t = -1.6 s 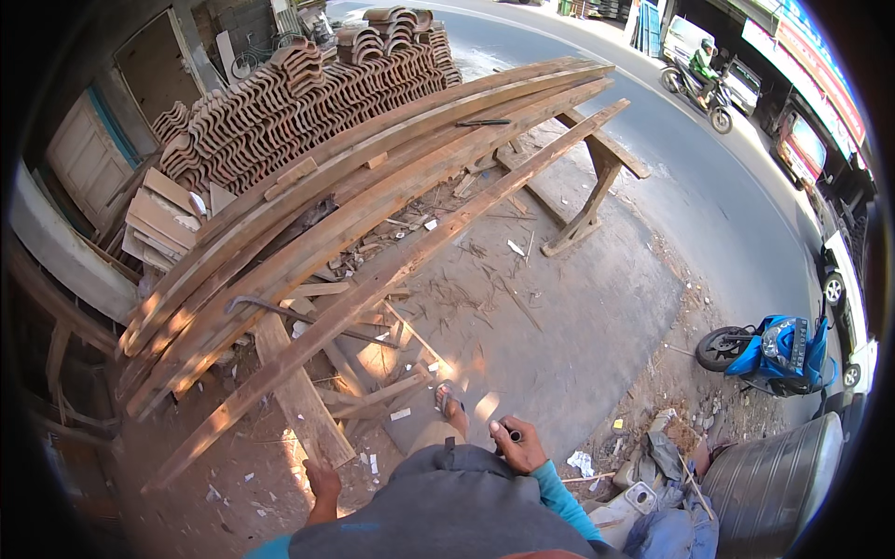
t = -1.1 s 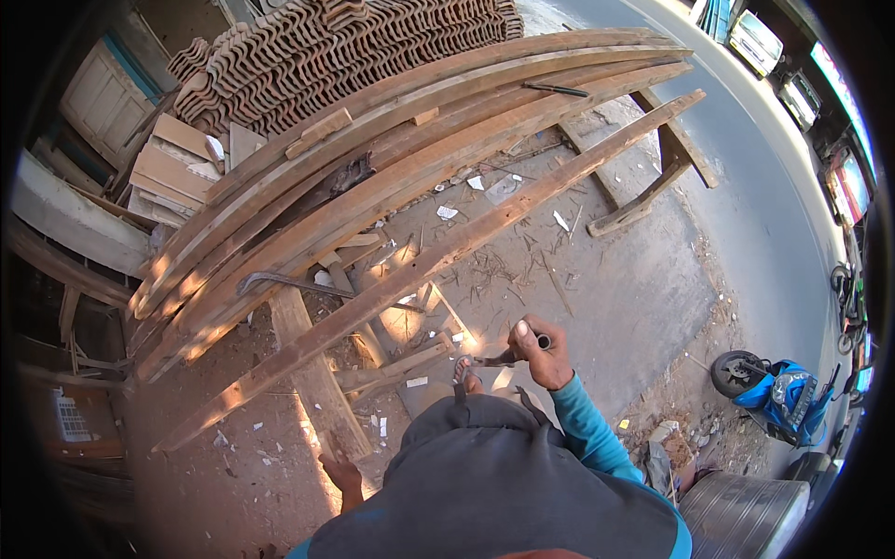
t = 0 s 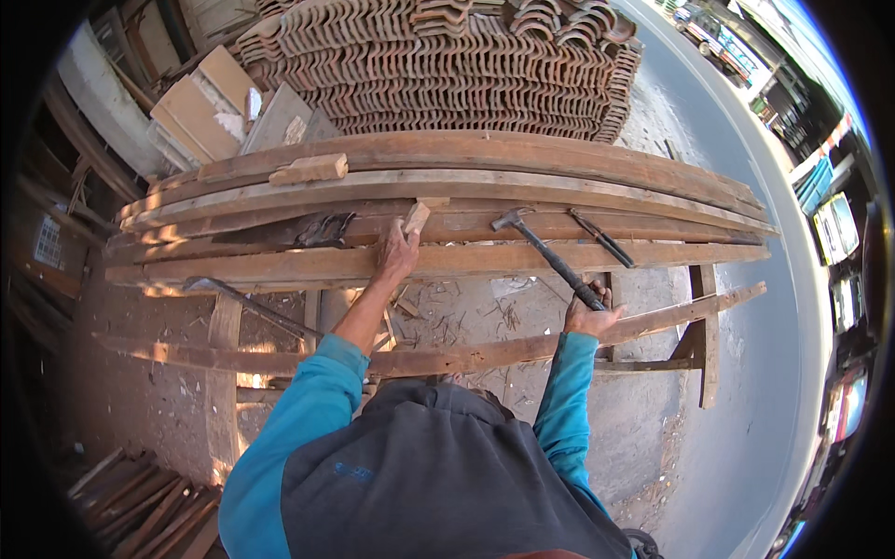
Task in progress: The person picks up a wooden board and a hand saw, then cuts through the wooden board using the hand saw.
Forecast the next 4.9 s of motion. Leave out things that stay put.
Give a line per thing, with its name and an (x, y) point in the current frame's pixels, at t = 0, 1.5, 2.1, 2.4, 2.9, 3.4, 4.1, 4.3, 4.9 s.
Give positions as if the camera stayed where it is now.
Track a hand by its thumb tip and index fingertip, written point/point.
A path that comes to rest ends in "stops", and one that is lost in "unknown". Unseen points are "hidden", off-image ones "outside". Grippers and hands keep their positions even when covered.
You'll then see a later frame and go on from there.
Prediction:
long wooden board: (427, 361) (427, 361) (427, 361) (427, 361) (427, 361) (427, 361) (427, 361) (427, 361) (548, 330)
hand saw: (324, 231) (324, 231) (323, 225) (307, 223) (203, 232) (507, 378) (651, 445) (624, 439) (661, 451)
claw hammer: (548, 256) (486, 254) stops
left hand: (413, 231)/(398, 223) (394, 227)/(374, 204) (348, 235)/(339, 209) (320, 238)/(313, 207) (223, 220)/(201, 202) (481, 442)/(482, 420) (588, 470)/(621, 438) (578, 402)/(591, 365) (558, 353)/(552, 319)
right hand: (628, 306)/(605, 290) (442, 303)/(483, 281) (482, 367)/(482, 365) (500, 395)/(495, 393) (456, 383)/(452, 381) (523, 399)/(461, 382) (630, 459)/(626, 445) (616, 452)/(609, 443) (650, 468)/(644, 462)

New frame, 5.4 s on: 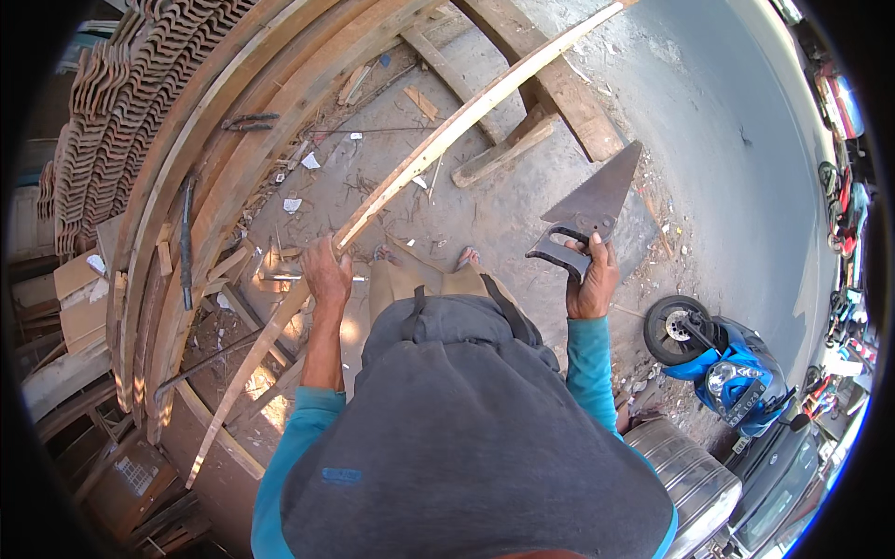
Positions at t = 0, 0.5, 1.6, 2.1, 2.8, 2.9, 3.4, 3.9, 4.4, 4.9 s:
long wooden board: (358, 221) (383, 229) (368, 266) (321, 306) (371, 248) (372, 248) (363, 255) (296, 326) (287, 357) (358, 300)
hand saw: (590, 212) (592, 214) (575, 178) (451, 232) (408, 258) (416, 260) (445, 254) (439, 262) (466, 275) (474, 267)
left hand: (349, 258)/(330, 238) (363, 287)/(336, 251) (363, 297)/(336, 271) (376, 274)/(346, 254) (368, 278)/(342, 262) (368, 278)/(341, 261) (371, 277)/(341, 251) (319, 323)/(299, 292) (338, 322)/(320, 290) (404, 259)/(373, 237)
right hand: (598, 238)/(592, 226) (594, 249)/(596, 232) (583, 243)/(583, 228) (503, 265)/(507, 238) (439, 341)/(446, 284) (443, 330)/(451, 286) (483, 294)/(494, 264) (481, 288)/(491, 259) (497, 302)/(512, 272) (507, 305)/(512, 276)

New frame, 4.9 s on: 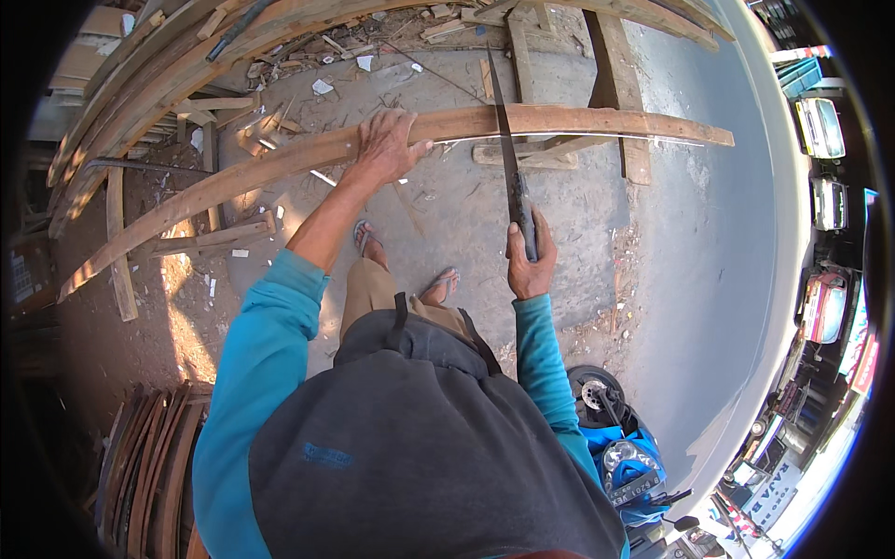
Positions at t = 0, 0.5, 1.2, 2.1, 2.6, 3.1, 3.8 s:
long wooden board: (385, 134) (452, 122) (415, 116) stops
hand saw: (510, 165) (502, 194) (518, 193) (501, 144) (499, 147) (498, 153) (511, 185)
left hand: (427, 147)/(410, 116) (463, 108)/(431, 113) (477, 111)/(450, 119) (472, 110)/(445, 120) (465, 102)/(440, 117) (469, 107)/(439, 119) (470, 112)/(438, 119)
right hand: (512, 226)/(525, 206) (508, 271)/(524, 236) (536, 262)/(543, 237) (519, 204)/(524, 182) (514, 203)/(523, 178) (511, 218)/(522, 190) (528, 251)/(535, 229)

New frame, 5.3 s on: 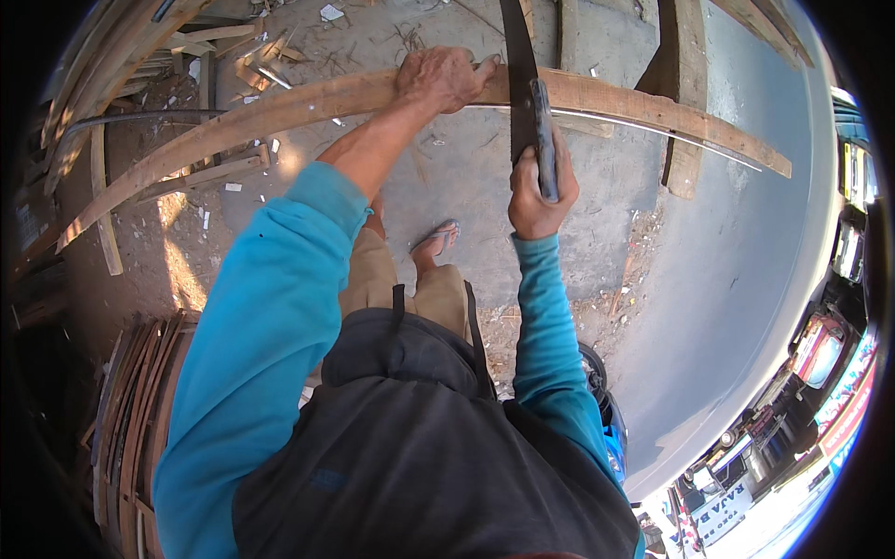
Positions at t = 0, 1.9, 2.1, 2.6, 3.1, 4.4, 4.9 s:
hand saw: (524, 77) (516, 212) (523, 83) (520, 125) (524, 83) (519, 86) (525, 76)
left hand: (496, 64)/(460, 77) (487, 61)/(454, 77) (490, 54)/(457, 70) (490, 84)/(456, 97) (498, 89)/(467, 100) (451, 107)/(467, 69) (448, 105)/(469, 74)
right hand: (525, 156)/(546, 126) (517, 288)/(535, 262) (523, 178)/(540, 146) (518, 218)/(536, 186) (523, 174)/(542, 141) (518, 169)/(537, 134) (521, 160)/(536, 133)

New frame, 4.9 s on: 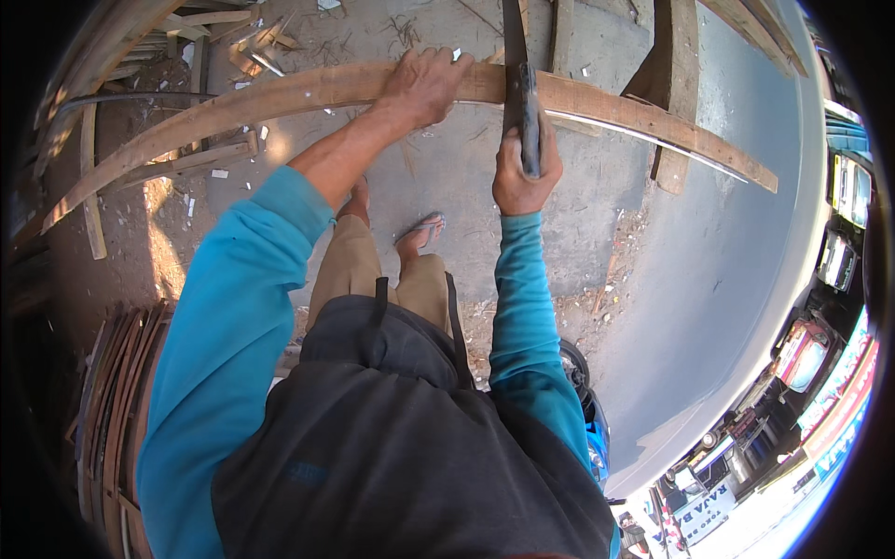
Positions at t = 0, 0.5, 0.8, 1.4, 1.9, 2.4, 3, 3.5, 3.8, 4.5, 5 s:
long wooden board: (380, 81) (367, 89) (352, 89) (352, 90) (360, 90) (360, 94) (348, 98) (356, 97) (364, 83) (363, 60) (357, 57)
hand saw: (517, 63) (508, 120) (504, 149) (507, 207) (512, 86) (512, 76) (499, 103) (500, 71) (503, 166) (505, 62) (504, 78)
left hand: (439, 92)/(461, 62) (436, 94)/(460, 57) (429, 99)/(450, 58) (427, 95)/(447, 57) (430, 87)/(451, 55) (435, 93)/(458, 55) (434, 85)/(451, 64) (439, 80)/(450, 64) (443, 72)/(454, 58) (451, 90)/(445, 54) (455, 90)/(448, 55)
right hand: (511, 144)/(526, 119) (517, 198)/(532, 170) (512, 241)/(532, 203) (511, 296)/(531, 264) (509, 176)/(528, 144) (512, 148)/(524, 124) (510, 195)/(524, 163) (509, 153)/(522, 118) (506, 273)/(524, 234) (515, 134)/(526, 105) (522, 162)/(531, 131)

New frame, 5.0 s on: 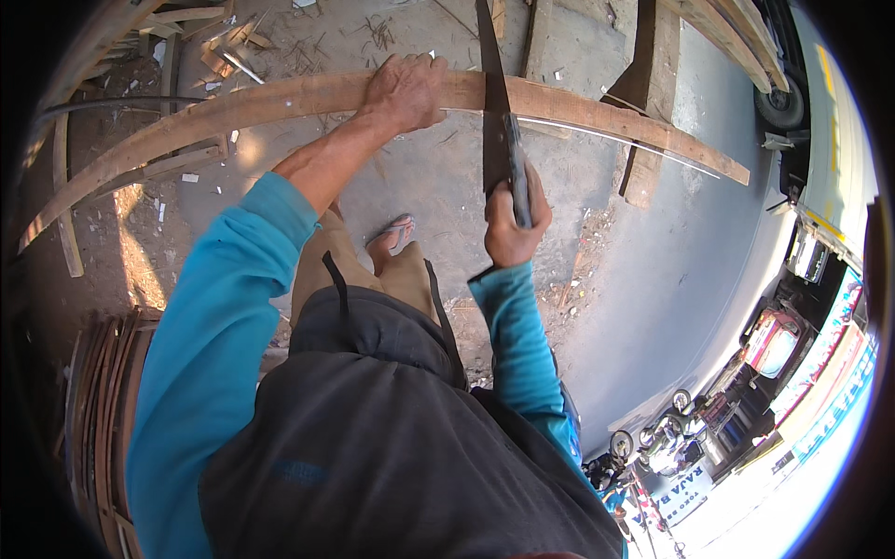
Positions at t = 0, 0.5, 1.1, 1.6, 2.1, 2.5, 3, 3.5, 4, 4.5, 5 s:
long wooden board: (359, 92) (361, 93) (362, 86) (383, 81) (368, 94) (359, 101) (377, 102) (513, 125) (612, 150) (591, 149) (630, 167)
hand saw: (498, 112) (499, 143) (503, 90) (584, 237) (747, 8) outside stops
left hand: (442, 109)/(439, 73) (438, 111)/(438, 77) (440, 108)/(440, 69) (422, 107)/(424, 60) (433, 118)/(427, 75) (429, 127)/(432, 82) (393, 125)/(404, 88) (540, 152)/(549, 121) (644, 178)/(626, 160) (659, 180)/(643, 152) (652, 147)/(637, 140)
right hand: (505, 192)/(516, 162) (505, 225)/(517, 194) (503, 170)/(514, 145) (548, 310)/(579, 281) (684, 36)/(734, 28) outside (634, 18)/outside (732, 200)/(735, 208) (721, 205)/(703, 195) (728, 202)/(718, 196) (715, 204)/(697, 194)

